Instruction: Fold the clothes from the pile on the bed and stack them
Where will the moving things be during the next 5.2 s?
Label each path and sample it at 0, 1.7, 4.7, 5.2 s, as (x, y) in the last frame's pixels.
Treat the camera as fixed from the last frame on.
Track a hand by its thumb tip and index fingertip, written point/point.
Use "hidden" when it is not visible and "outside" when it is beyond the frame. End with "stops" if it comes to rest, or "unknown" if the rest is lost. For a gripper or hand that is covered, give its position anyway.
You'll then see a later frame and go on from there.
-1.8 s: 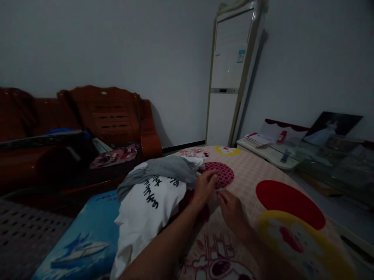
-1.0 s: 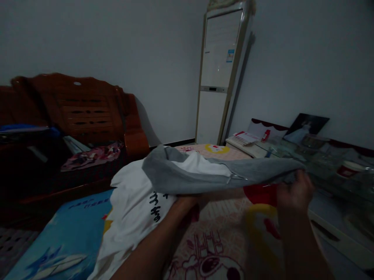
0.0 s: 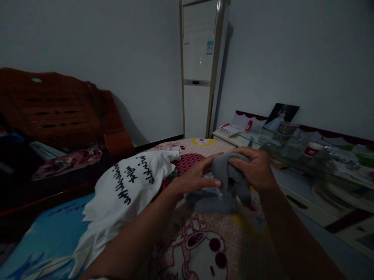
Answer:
gray shirt with white sleeves: (224, 184) (240, 182) (220, 192) (222, 194)
left hand: (218, 181)/(221, 161) (184, 169)/(187, 161) (172, 176)/(174, 169) (190, 172)/(183, 160)
right hand: (231, 158)/(231, 154) (336, 152)/(327, 149) (200, 199)/(196, 191) (200, 200)/(196, 192)

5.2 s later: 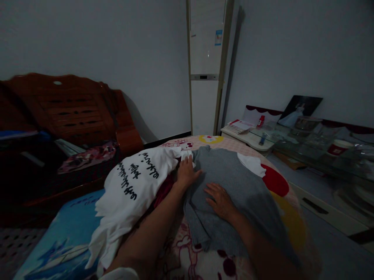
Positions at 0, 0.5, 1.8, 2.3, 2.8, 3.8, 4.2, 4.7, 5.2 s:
gray shirt with white sleeves: (231, 194) (227, 194) (222, 199) stops
left hand: (197, 170)/(190, 158) (180, 167)/(176, 158) (174, 166)/(176, 160) (185, 167)/(189, 160) (192, 177)/(194, 169) (193, 177)/(194, 169) (193, 176)/(193, 168) (193, 177)/(193, 168) (186, 171)/(188, 162)
right hand: (207, 199)/(203, 191) (207, 199)/(203, 191) (170, 255)/(172, 257) (203, 197)/(201, 202) (253, 159)/(253, 154) (274, 169)/(271, 172) (264, 170)/(262, 169) (270, 167)/(269, 164) (231, 180)/(231, 171)

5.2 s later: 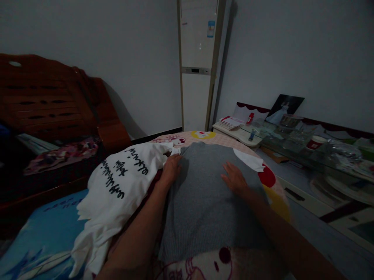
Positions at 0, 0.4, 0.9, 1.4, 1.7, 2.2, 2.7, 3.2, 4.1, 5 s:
gray shirt with white sleeves: (213, 194) (216, 192) (219, 193) (226, 193) (227, 193) (229, 191) (228, 192) (229, 192) (227, 191) (225, 192)
left hand: (179, 166)/(181, 158) (172, 166)/(169, 163) (169, 164)/(168, 162) (190, 165)/(193, 160) (193, 161)/(196, 157) (212, 163)/(207, 160) (202, 158)/(199, 157) (194, 150)/(194, 148) (190, 165)/(191, 159) (192, 165)/(191, 158)
right hand: (224, 175)/(224, 166) (198, 203)/(192, 200) (162, 237)/(161, 230) (193, 220)/(185, 220) (196, 222)/(190, 221) (195, 225)/(188, 223) (195, 224)/(187, 224) (196, 224)/(189, 222) (211, 211)/(207, 214) (210, 164)/(211, 167)

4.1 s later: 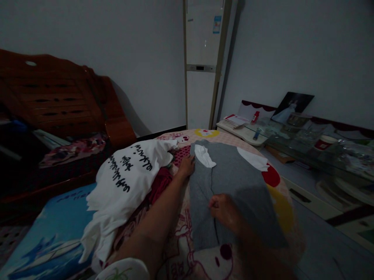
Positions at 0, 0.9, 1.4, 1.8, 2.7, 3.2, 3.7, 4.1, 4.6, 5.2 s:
gray shirt with white sleeves: (229, 189) (227, 190) (225, 191) (225, 191) (225, 192) (225, 192) (226, 191) (228, 192) (228, 193) (222, 194)
left hand: (193, 162)/(194, 156) (195, 163)/(194, 156) (195, 163)/(195, 156) (196, 163)/(196, 156) (195, 163)/(195, 156) (195, 163)/(195, 156) (196, 163)/(195, 155) (215, 174)/(217, 167) (221, 178)/(222, 170) (221, 179)/(233, 177)
right hand: (213, 208)/(208, 210) (213, 162)/(214, 164) (206, 158)/(207, 157) (216, 157)/(216, 154) (212, 157)/(210, 150) (217, 157)/(215, 152) (228, 164)/(226, 160) (261, 178)/(262, 178) (255, 178)/(256, 179) (249, 168)/(249, 168)

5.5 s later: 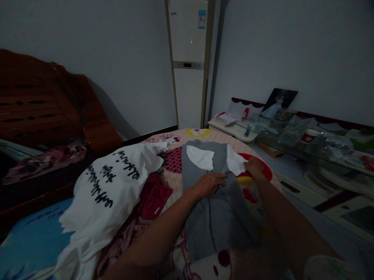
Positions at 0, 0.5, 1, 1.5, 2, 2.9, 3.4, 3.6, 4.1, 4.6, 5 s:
gray shirt with white sleeves: (217, 198) (214, 197) (213, 196) (212, 192) (210, 193) (209, 195) (207, 193) stops
left hand: (217, 186)/(226, 187) (221, 188)/(226, 188) (218, 187)/(216, 189) (205, 171)/(207, 172) (207, 173)/(209, 171) (206, 174)/(211, 169) (197, 165)/(201, 164) (193, 163)/(195, 165) (192, 165)/(195, 164) (181, 162)/(183, 158) (182, 165)/(183, 161)
right hand: (245, 163)/(246, 161) (221, 133)/(221, 134) (211, 147)/(209, 144) (240, 217)/(242, 215) (226, 216)/(224, 214) (221, 154)/(222, 156) (205, 153)/(205, 153) (197, 161)/(199, 157) (200, 156)/(199, 157) (200, 157)/(197, 154) (204, 175)/(203, 165)

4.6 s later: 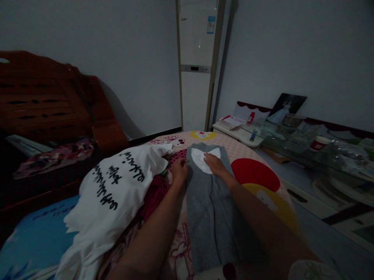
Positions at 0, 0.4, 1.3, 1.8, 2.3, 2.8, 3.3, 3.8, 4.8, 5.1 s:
gray shirt with white sleeves: (212, 198) (213, 196) (215, 195) (215, 195) (213, 180) (210, 172) (209, 171) (210, 170) (212, 193) (212, 194)
left hand: (185, 165)/(187, 160) (187, 167)/(187, 163) (208, 261)/(217, 225) (190, 252)/(218, 233) unknown
right hand: (205, 161)/(202, 157) (208, 179)/(207, 169) (257, 236)/(243, 226) (255, 243)/(242, 226) (245, 195)/(239, 199) (225, 172)/(226, 174) (230, 169)/(227, 170) (230, 172)/(229, 170) (228, 209)/(224, 207) (223, 188)/(221, 185)

